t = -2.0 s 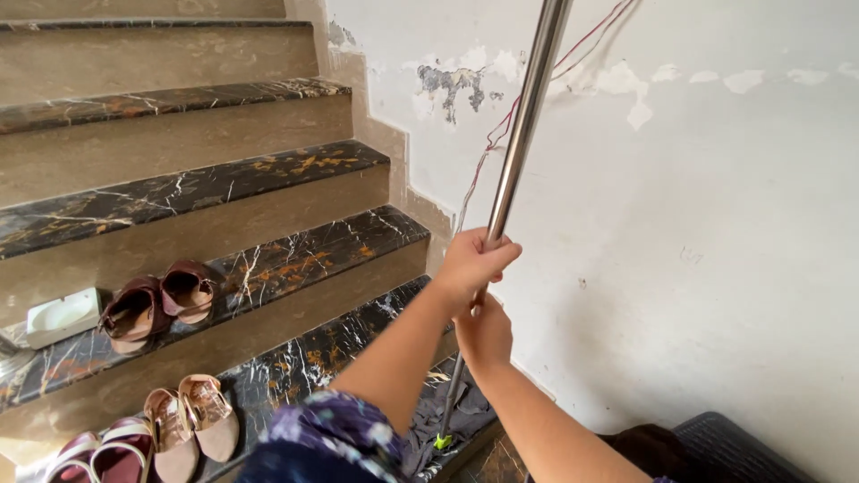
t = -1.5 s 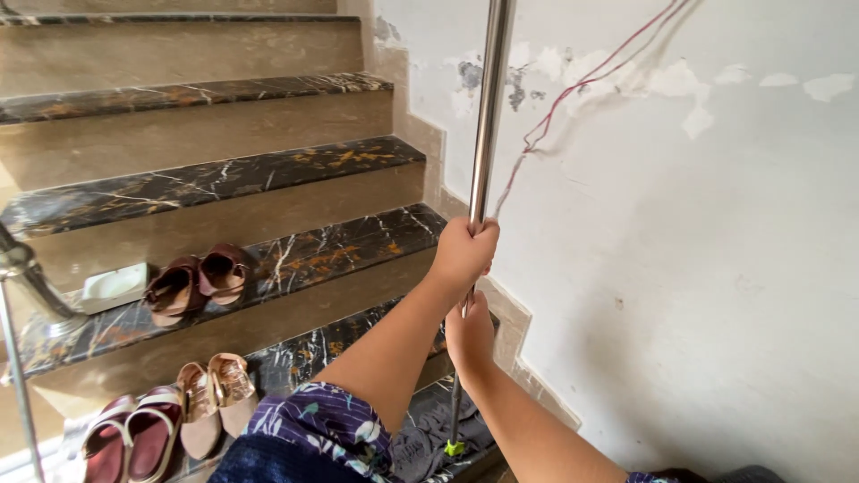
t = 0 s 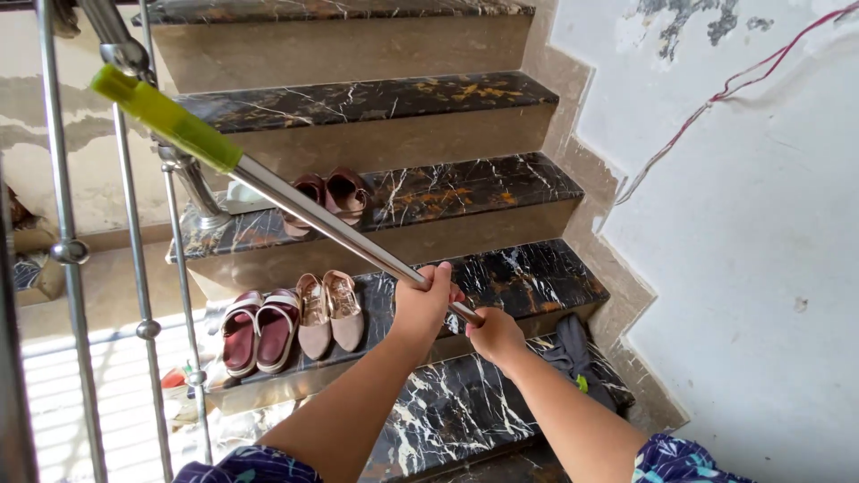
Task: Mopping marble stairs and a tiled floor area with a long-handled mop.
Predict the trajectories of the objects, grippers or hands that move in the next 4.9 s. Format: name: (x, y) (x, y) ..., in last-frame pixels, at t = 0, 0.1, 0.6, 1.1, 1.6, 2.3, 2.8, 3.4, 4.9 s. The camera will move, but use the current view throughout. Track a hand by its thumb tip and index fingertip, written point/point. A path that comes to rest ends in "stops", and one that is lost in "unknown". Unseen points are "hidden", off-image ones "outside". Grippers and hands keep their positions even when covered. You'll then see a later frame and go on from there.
steel-handled mop with green grip and grey cloth: (466, 314) (455, 313) (337, 336) (265, 374) (217, 394) (352, 386) (404, 443) outside outside
left hand: (448, 263)/(450, 291) (432, 261)/(435, 289) (292, 260)/(303, 297) (215, 252)/(226, 283) (199, 266)/(208, 289) (386, 287)/(367, 306) (448, 341)/(426, 364) outside outside
right hand: (473, 327)/(470, 335) (463, 328)/(460, 338) (352, 360)/(347, 366) (269, 376)/(267, 373) (203, 403)/(196, 402) (338, 388)/(333, 400) (379, 438)/(377, 449) outside outside

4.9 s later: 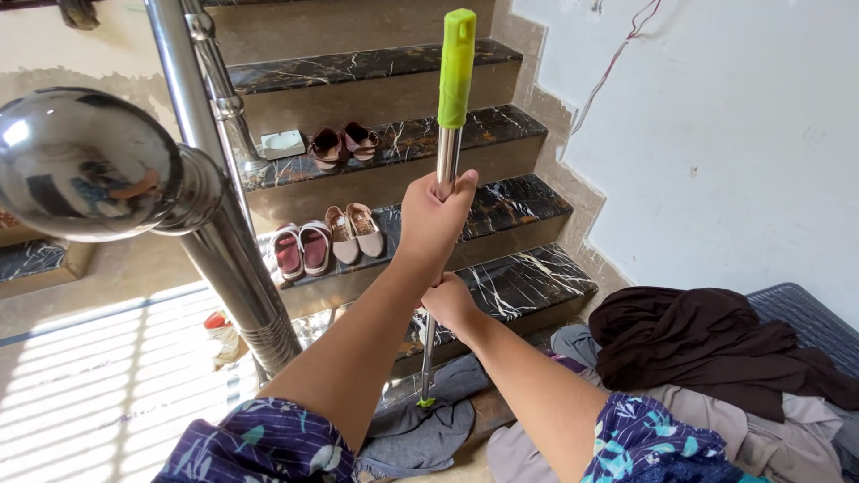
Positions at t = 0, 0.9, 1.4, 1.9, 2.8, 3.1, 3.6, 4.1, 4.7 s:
steel-handled mop with green grip and grey cloth: (435, 288) (439, 305) (413, 365) (401, 389) (400, 442) (423, 481) outside outside outside
left hand: (474, 176)/(453, 211) (494, 186)/(471, 213) (473, 288)/(441, 301) (449, 338)/(409, 343) (426, 410)/(409, 426) outside outside outside outside
right hand: (410, 284)/(413, 299) (431, 273)/(433, 269) (424, 322)/(425, 324) (416, 336)/(421, 334) (449, 397)/(447, 377) (455, 421)/(451, 397) outside outside outside

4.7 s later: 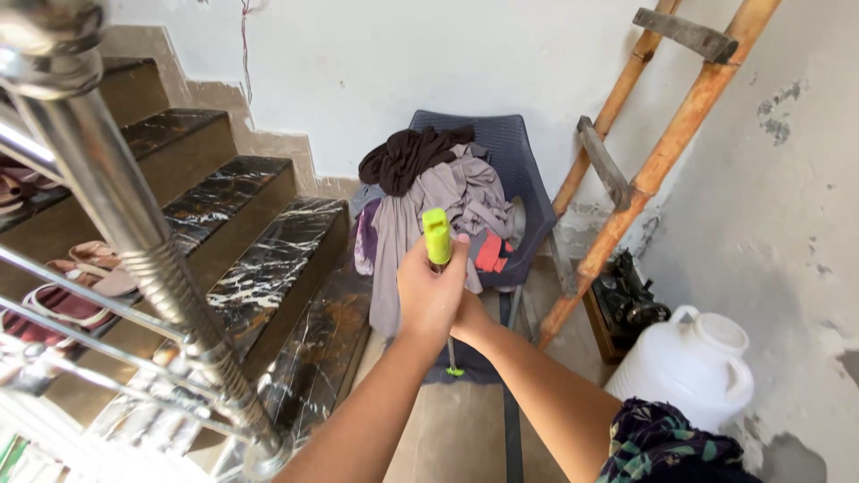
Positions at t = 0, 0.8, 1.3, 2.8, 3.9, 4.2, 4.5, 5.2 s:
steel-handled mop with green grip and grey cloth: (446, 309) (370, 411) (390, 379) outside outside outside outside outside
left hand: (466, 239)/(457, 257) (351, 417)/(360, 434) (380, 377)/(387, 392) outside outside outside outside outside
right hand: (424, 309)/(426, 286) (359, 405)/(368, 400) (379, 378)/(381, 375) outside outside outside outside outside

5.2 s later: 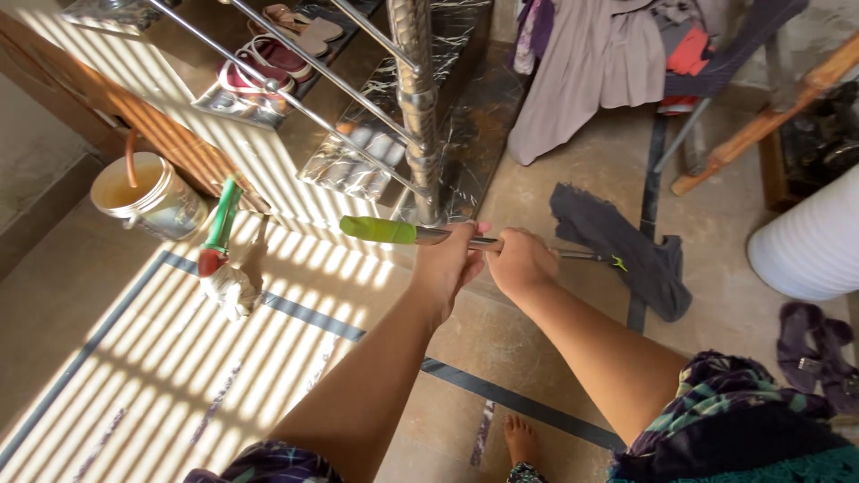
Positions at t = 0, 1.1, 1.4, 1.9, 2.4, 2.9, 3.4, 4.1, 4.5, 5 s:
steel-handled mop with green grip and grey cloth: (497, 246) (649, 215) (605, 219) (440, 244) (362, 252) (407, 245) (513, 270) (456, 381) (340, 467) (325, 476)
left hand: (466, 228)/(480, 229) (645, 212)/(660, 216) (587, 222)/(598, 225) (401, 247)/(410, 254) (318, 244)/(330, 252) (363, 235)/(385, 241) (497, 263)/(514, 273) (431, 419)/(447, 431) outside outside
right hand: (492, 245)/(499, 248) (627, 220)/(623, 216) (576, 230)/(589, 234) (424, 251)/(436, 256) (355, 260)/(363, 254) (395, 241)/(407, 248) (494, 264)/(500, 267) (443, 359)/(450, 364) (345, 420)/(376, 433) (324, 402)/(341, 431)

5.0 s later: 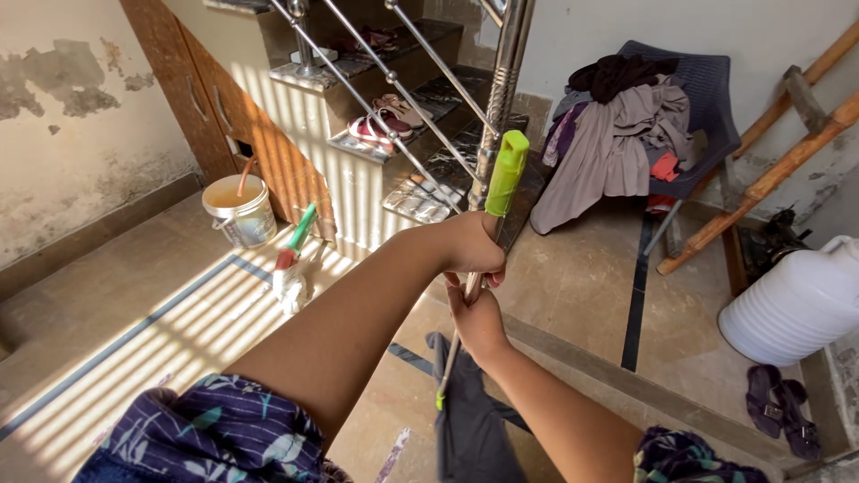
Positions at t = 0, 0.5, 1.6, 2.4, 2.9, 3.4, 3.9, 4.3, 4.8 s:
steel-handled mop with green grip and grey cloth: (470, 295) (470, 285) (617, 334) (559, 376) (525, 354) outside outside outside outside
left hand: (496, 276)/(497, 277) (497, 267)/(494, 255) (660, 345)/(655, 332) (609, 402)/(612, 386) (534, 370)/(531, 368) outside outside outside outside
right hand: (450, 286)/(455, 309) (489, 302)/(479, 283) (703, 299)/(703, 307) (659, 365)/(658, 373) (608, 327)/(604, 334) outside outside outside outside

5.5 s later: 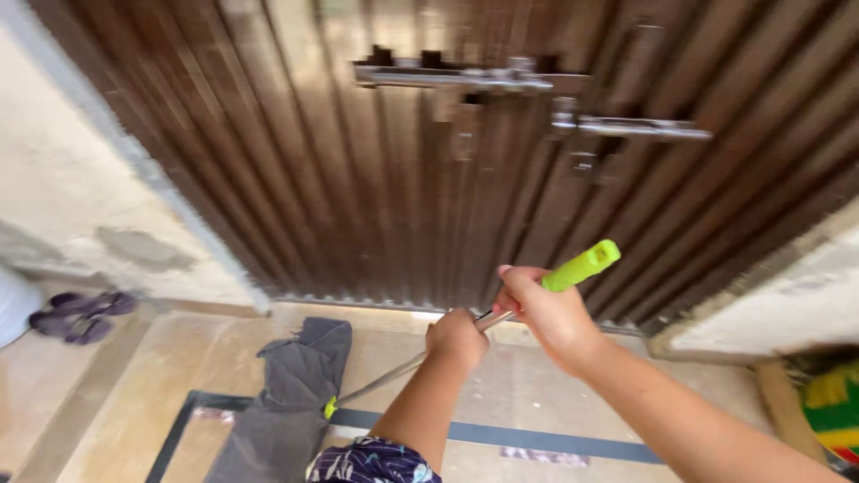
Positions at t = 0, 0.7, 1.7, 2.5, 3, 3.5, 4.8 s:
steel-handled mop with green grip and grey cloth: (450, 343) (507, 380) (172, 445) (586, 477) outside outside outside
left hand: (476, 334)/(472, 329) (547, 373)/(537, 375) (224, 439)/(225, 434) (623, 451)/(607, 452) (613, 460)/(602, 460) outside (761, 478)/(745, 472)
right hand: (505, 270)/(515, 302) (605, 330)/(598, 349) (216, 429)/(211, 452) (713, 439)/(699, 466) (697, 459)/(674, 477) outside outside

